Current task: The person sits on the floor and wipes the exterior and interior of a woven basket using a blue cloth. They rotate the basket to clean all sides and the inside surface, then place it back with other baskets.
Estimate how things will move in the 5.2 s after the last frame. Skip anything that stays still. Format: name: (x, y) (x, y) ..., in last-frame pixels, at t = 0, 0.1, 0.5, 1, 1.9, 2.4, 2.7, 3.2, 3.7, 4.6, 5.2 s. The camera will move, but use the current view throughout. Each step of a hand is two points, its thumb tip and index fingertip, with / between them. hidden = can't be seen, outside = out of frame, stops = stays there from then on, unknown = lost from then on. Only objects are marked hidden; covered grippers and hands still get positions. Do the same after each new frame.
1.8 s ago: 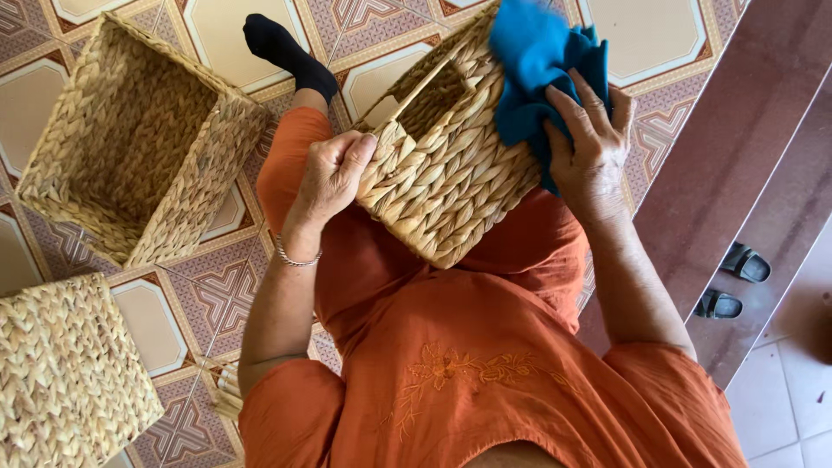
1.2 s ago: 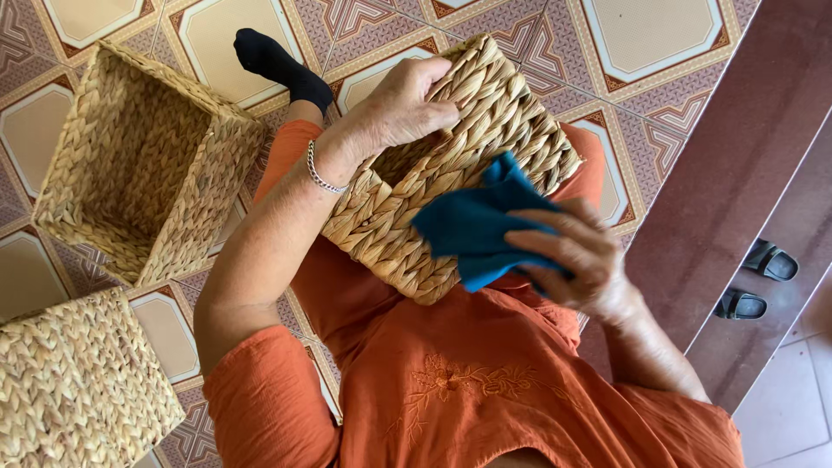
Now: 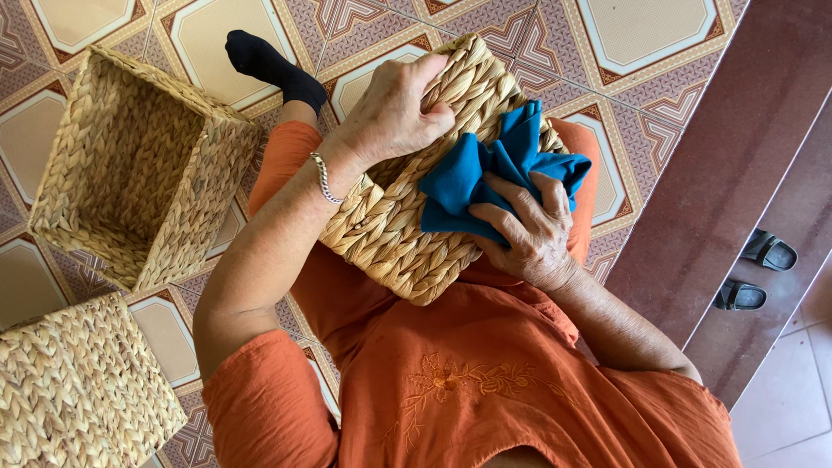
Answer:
woven basket with handle slots: (435, 169) (430, 173) (444, 165) (443, 159) (440, 113) (416, 136) (417, 152) (405, 153) (428, 130) (411, 153) (424, 141)
blue cloth: (497, 175) (495, 177) (449, 213) (444, 195) (436, 207) (407, 214) (460, 73) (439, 87) (370, 239) (448, 64) (373, 187)
left hand: (436, 102)/(443, 82) (436, 105)/(450, 77) (442, 95)/(450, 56) (450, 70)/(448, 90) (400, 52)/(405, 49) (282, 182)/(325, 194) (317, 167)/(325, 202) (306, 162)/(311, 200) (303, 168)/(319, 199) (313, 163)/(314, 198) (316, 161)/(313, 195)
right hand: (470, 230)/(475, 207) (470, 232)/(476, 208) (456, 258)/(442, 241) (428, 245)/(400, 224) (418, 254)/(385, 234) (393, 256)/(363, 238) (483, 70)/(479, 46) (457, 115)/(451, 79) (389, 262)/(368, 261) (476, 77)/(463, 68) (417, 202)/(394, 191)

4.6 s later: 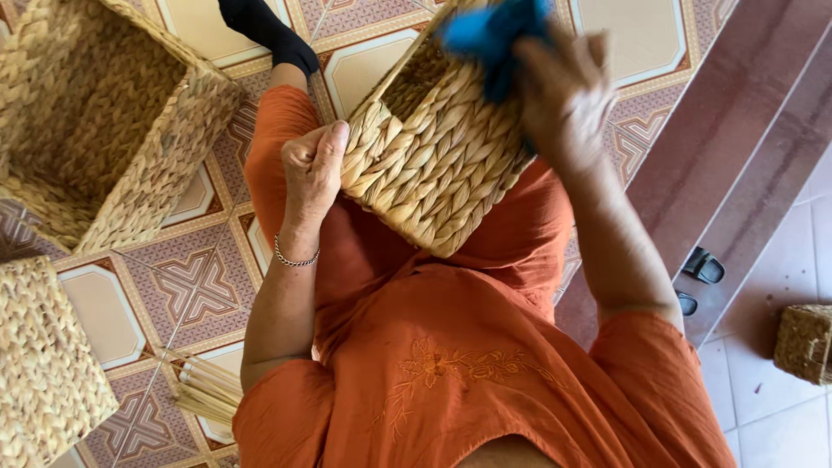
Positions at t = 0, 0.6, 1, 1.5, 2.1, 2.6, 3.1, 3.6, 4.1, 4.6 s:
woven basket with handle slots: (445, 130) (460, 119) (445, 137) (478, 125) (479, 126) (507, 134) (498, 122) (502, 89) (515, 88) (460, 116)
blue cloth: (501, 42) (408, 158) (478, 86) (593, 74) (604, 101) (423, 179) (548, 79) (606, 71) (450, 132) (585, 120)
left hand: (342, 126)/(335, 164) (347, 124)/(336, 161) (327, 109)/(312, 153) (375, 70)/(363, 111) (364, 86)/(372, 104) (406, 100)/(400, 113) (438, 66)/(411, 98) (446, 13)/(416, 42) (420, 27)/(388, 54) (356, 35)/(335, 68)
right hand: (524, 60)/(516, 48) (449, 180)/(431, 165) (470, 127)/(456, 114) (587, 94)/(603, 72) (584, 137)/(602, 113) (404, 228)/(387, 203) (529, 126)/(525, 103) (619, 71)/(636, 49) (446, 173)/(460, 145) (582, 123)/(585, 101)

